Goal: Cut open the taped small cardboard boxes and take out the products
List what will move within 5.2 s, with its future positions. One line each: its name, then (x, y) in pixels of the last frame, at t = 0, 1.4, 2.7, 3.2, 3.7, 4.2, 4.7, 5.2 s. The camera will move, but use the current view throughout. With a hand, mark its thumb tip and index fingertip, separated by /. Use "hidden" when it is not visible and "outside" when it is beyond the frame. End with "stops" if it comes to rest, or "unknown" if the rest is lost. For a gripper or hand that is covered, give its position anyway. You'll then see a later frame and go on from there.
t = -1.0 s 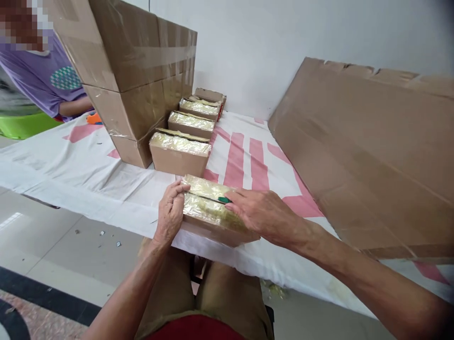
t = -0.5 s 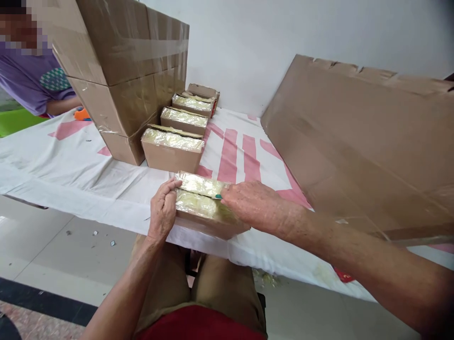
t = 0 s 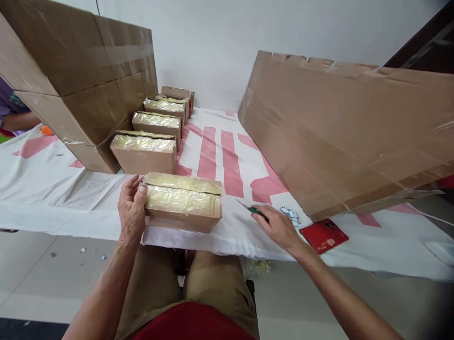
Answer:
green utility knife: (255, 212) (256, 227) stops
left hand: (143, 188)/(141, 178) (180, 247)/(179, 240) (245, 253)/(239, 251) (245, 253)/(238, 256) (253, 271)/(240, 268) (257, 279)/(246, 274) (279, 278)/(293, 279) (285, 269)/(293, 266)
right hand: (255, 212)/(251, 208) (252, 219)/(246, 216) (248, 251)/(250, 251) (240, 249)/(238, 255) (308, 262)/(297, 259) (303, 266)/(292, 261) (305, 270)/(290, 255) (316, 282)/(299, 265)

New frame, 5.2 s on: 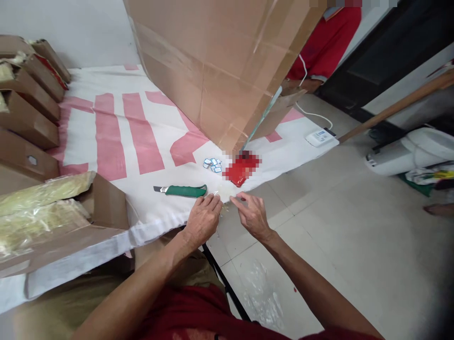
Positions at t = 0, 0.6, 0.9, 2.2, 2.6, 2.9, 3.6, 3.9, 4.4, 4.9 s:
small taped cardboard box: (57, 222) (57, 222) (57, 222) (51, 220) (41, 222) (38, 224) (37, 235) (75, 207) (93, 168) (116, 149)
pack of wet wipes: hidden hidden hidden (44, 218) (44, 218) (44, 220) outside outside outside outside
left hand: (214, 209)/(221, 202) (167, 249)/(174, 229) outside outside outside outside outside (11, 260)/outside (66, 182)/(41, 171) outside
right hand: (239, 204)/(226, 198) (163, 197)/(156, 191) (30, 214)/(16, 186) (46, 204)/(26, 200) (70, 223)/(49, 210) (68, 229)/(53, 210) outside outside outside outside

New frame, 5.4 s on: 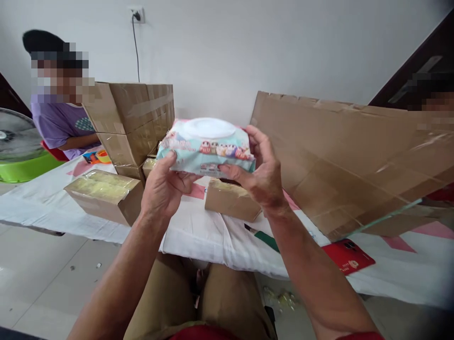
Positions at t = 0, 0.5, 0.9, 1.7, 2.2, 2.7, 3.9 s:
small taped cardboard box: (233, 198) (233, 198) (233, 198) (233, 198) (233, 198) (233, 198) (190, 188)
pack of wet wipes: (206, 147) (178, 200) (168, 193) (173, 181) (174, 172) stops
left hand: (175, 148)/(181, 144) (161, 203)/(160, 205) (166, 209)/(159, 202) (177, 188)/(169, 184) (183, 191)/(178, 187) (201, 203)/(194, 196) (166, 191)/(157, 193)
right hand: (219, 166)/(240, 126) (185, 208)/(192, 188) (177, 203)/(182, 185) (185, 207)/(186, 191) (186, 207)/(184, 192) (217, 223)/(210, 221) (218, 167)/(218, 163)

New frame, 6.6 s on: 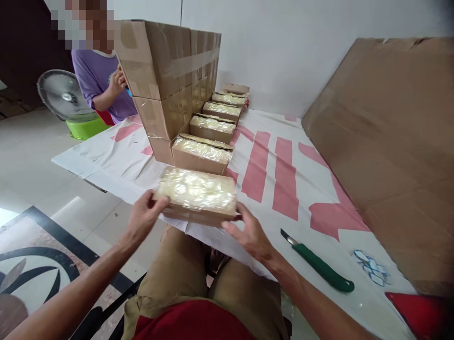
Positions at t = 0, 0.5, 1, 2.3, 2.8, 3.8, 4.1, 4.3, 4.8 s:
small taped cardboard box: (197, 196) (253, 211) (252, 212) (256, 215) stops
green utility knife: (318, 263) (318, 263) (305, 255) (253, 190) (259, 196) (287, 206) (281, 206) (308, 219) (341, 247)
left hand: (168, 194)/(163, 196) (230, 207)/(220, 201) (230, 197)/(220, 186) (227, 197)/(230, 181) (228, 198)/(229, 180) (227, 198)/(229, 181) (227, 198)/(230, 181) (227, 199)/(230, 181) (228, 194)/(220, 176)
right hand: (223, 220)/(223, 198) (287, 245)/(287, 223) (308, 261)/(304, 249) (260, 192)/(262, 201) (268, 197)/(273, 204) (294, 211)/(299, 221) (294, 210)/(288, 211) (317, 222)/(318, 229) (349, 255)/(332, 239)

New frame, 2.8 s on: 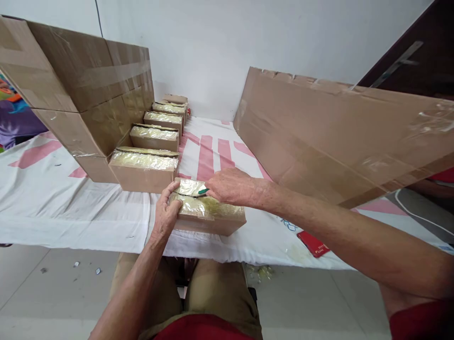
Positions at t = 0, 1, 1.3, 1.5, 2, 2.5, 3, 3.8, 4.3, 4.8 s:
green utility knife: (203, 192) (223, 193) (220, 195) (241, 199) (266, 212) (265, 234) stops
white Super Meal pouches: hidden hidden hidden hidden hidden hidden (208, 211) (205, 208) (208, 197) (261, 181)
left hand: (179, 201)/(179, 184) (179, 201)/(179, 184) (179, 201)/(179, 184) (179, 202)/(179, 184) (178, 197)/(168, 182) (183, 209)/(177, 205) (183, 218)/(174, 221) (183, 219)/(176, 223) (181, 218)/(176, 218) (196, 219)/(186, 207)
right hand: (210, 191)/(216, 195) (229, 196)/(234, 203) (230, 195)/(228, 198) (246, 199)/(249, 205) (271, 216)/(261, 209) (261, 206)/(252, 203) (234, 183)/(228, 186) (209, 209)/(204, 208) (217, 188)/(210, 195) (290, 178)/(283, 182)

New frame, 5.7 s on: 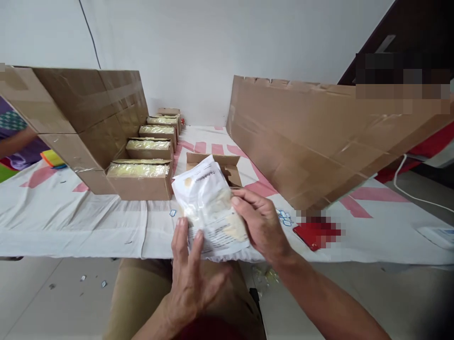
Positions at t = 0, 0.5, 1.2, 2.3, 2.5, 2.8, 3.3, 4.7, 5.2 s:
white Super Meal pouches: (211, 208) (166, 203) (163, 119) (134, 139) (135, 169) (151, 194) (143, 205) (137, 198) (137, 198)
left hand: (222, 265)/(197, 234) (147, 223)/(150, 215) (102, 143)/(107, 140) (110, 167)/(123, 152) (112, 191)/(120, 175) (124, 208)/(136, 188) (122, 217)/(123, 212) (126, 229)/(128, 225) unknown
right hand: (228, 198)/(221, 199) (208, 211)/(207, 188) (218, 151)/(217, 155) (158, 191)/(180, 134) (170, 204)/(183, 157) (182, 210)/(189, 178) (163, 216)/(169, 204) (171, 214)/(169, 216) (216, 231)/(211, 232)

